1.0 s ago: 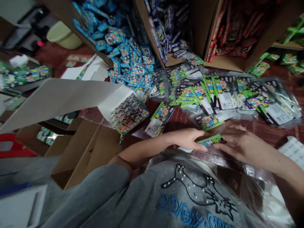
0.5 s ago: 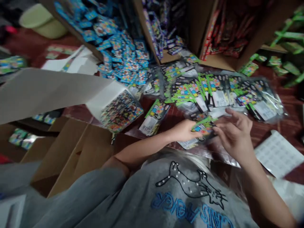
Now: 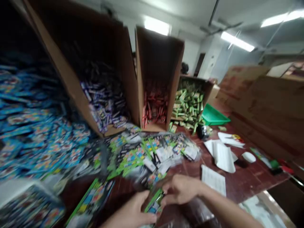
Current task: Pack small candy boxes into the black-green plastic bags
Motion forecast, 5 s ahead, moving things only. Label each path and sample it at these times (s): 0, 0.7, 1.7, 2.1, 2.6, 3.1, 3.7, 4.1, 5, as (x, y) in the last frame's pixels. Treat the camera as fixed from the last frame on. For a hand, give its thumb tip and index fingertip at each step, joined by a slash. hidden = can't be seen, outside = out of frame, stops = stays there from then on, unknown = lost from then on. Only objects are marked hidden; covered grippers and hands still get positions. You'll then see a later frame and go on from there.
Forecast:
black-green plastic bag: (154, 203) (158, 185) stops
blue candy box: hidden hidden hidden (124, 149) (140, 157) (140, 167) (157, 167) (175, 174) (183, 174)
purple candy box: hidden hidden (117, 124) (120, 124) hidden hidden (180, 147) stops
left hand: (165, 186)/(161, 172) (153, 171)/(143, 160) (104, 150)/(93, 142) (130, 156)/(114, 138) (128, 168)/(127, 154) (119, 183)/(123, 171) (152, 170)/(150, 163) (178, 173)/(174, 169) (159, 121)/(154, 125)
right hand: (162, 197)/(164, 201) (165, 176)/(166, 181) (112, 127)/(115, 124) (117, 129)/(118, 123) unknown

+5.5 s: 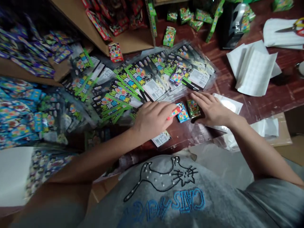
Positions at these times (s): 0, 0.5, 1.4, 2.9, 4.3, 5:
black-green plastic bag: (158, 134) (158, 134) (158, 134) (152, 135) (152, 138) (151, 139)
blue candy box: (182, 112) (182, 112) (182, 112) (182, 112) (168, 136) (166, 136)
purple candy box: (178, 76) (178, 76) (178, 76) (182, 114) (176, 135) (179, 134)
red candy box: (174, 113) (170, 115) (191, 94) (193, 104) stops
green candy box: (194, 108) (200, 107) (206, 107) stops
left hand: (172, 114)/(176, 106) (172, 117)/(174, 104) (193, 94)/(186, 92) (156, 143)/(166, 125) (161, 149)/(155, 128) (160, 151)/(155, 128)
right hand: (193, 118)/(191, 93) (190, 113)/(202, 100) (196, 116)/(206, 86) (184, 125)/(181, 116) (174, 151)/(165, 127) (184, 147)/(172, 130)

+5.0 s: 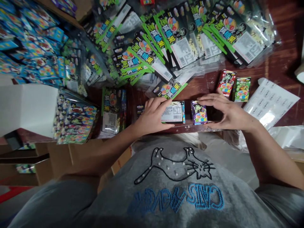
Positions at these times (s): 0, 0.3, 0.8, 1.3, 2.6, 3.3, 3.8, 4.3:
black-green plastic bag: (165, 112) (168, 113) (172, 110) (164, 109) (166, 110) (169, 110) (184, 108) (183, 116)
purple candy box: (199, 113) (193, 113) hidden hidden hidden hidden hidden hidden
red candy box: (226, 84) (226, 84) (226, 84) (202, 103) (186, 108) hidden hidden hidden
green candy box: (242, 89) (242, 89) (242, 89) (214, 105) (196, 112) (194, 110) (197, 83) hidden
left hand: (172, 126)/(174, 100) (176, 126)/(179, 101) (178, 121)/(179, 97) (171, 121)/(170, 98) (174, 122)/(173, 99) (177, 123)/(176, 98) (183, 101)/(180, 78) (179, 97)/(182, 93)
right hand: (202, 127)/(195, 105) (196, 126)/(188, 105) (195, 126)/(196, 95) (201, 116)/(198, 89) (191, 131)/(190, 91) (196, 121)/(190, 98) (198, 95)/(198, 78) (197, 102)/(200, 94)

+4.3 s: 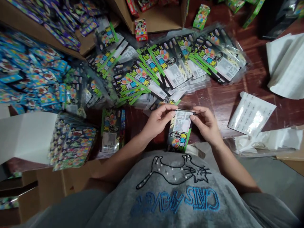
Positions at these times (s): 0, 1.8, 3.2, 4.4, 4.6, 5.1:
black-green plastic bag: (180, 130) (209, 141) (186, 137) (160, 139) (160, 138) (159, 140)
white sticker sheet: (252, 115) (259, 116) (227, 108) stops
left hand: (175, 114)/(177, 110) (228, 129)/(228, 130) (187, 123)/(182, 114) (159, 121)/(156, 114) (159, 121)/(154, 116) (159, 121)/(160, 116)

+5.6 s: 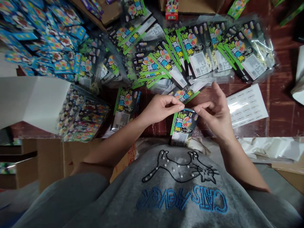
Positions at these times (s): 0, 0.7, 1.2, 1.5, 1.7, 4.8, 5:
black-green plastic bag: (183, 127) (179, 127) (120, 100) (116, 108) stops
black-green plastic bag: hidden hidden (151, 64) (155, 67) (147, 64) (162, 94) (162, 94)
purple candy box: hidden hidden hidden hidden hidden (209, 57) (225, 104)
left hand: (185, 109)/(183, 108) (180, 118)/(183, 110) (138, 110)/(119, 90) (151, 107)/(139, 85) (157, 87)/(150, 71) unknown
right hand: (197, 109)/(213, 82) (186, 113)/(186, 107) (125, 88)/(123, 81) (178, 78)/(174, 74) (169, 87)/(163, 82) (201, 56)/(204, 45) (220, 94)/(230, 76)

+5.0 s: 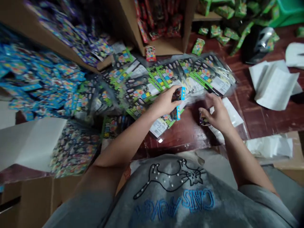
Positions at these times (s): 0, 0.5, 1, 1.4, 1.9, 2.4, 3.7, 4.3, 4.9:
red candy box: (151, 53) (151, 53) (151, 53) (151, 53) (151, 53) (156, 47) hidden (209, 134) hidden
black-green plastic bag: (152, 120) (152, 120) (152, 120) (152, 120) (152, 120) (152, 120) (152, 120) (154, 123) (163, 128)
blue candy box: (181, 94) (190, 133) (188, 137) (188, 137) (187, 134) (187, 134) (187, 134) (187, 134) (193, 130)
purple candy box: (205, 118) (211, 123) (209, 142) (199, 135) (197, 133) (197, 133) (197, 133) (197, 133) hidden
green candy box: hidden hidden hidden hidden hidden (238, 70) (228, 134) (226, 134) (225, 134)
left hand: (178, 101)/(180, 85) (195, 142)/(191, 129) (186, 143)/(191, 127) (187, 145)/(190, 128) (173, 70)/(171, 56) (163, 53)/(158, 44) (223, 130)/(226, 126) (154, 136)/(169, 128) (166, 142)/(172, 123)
right hand: (198, 112)/(203, 96) (210, 132)/(210, 111) (207, 140)/(202, 127) (196, 140)/(203, 121) (216, 71)/(229, 55) (235, 82)/(244, 69) (220, 138)/(224, 118) (206, 145)/(205, 121) (190, 142)/(190, 124)

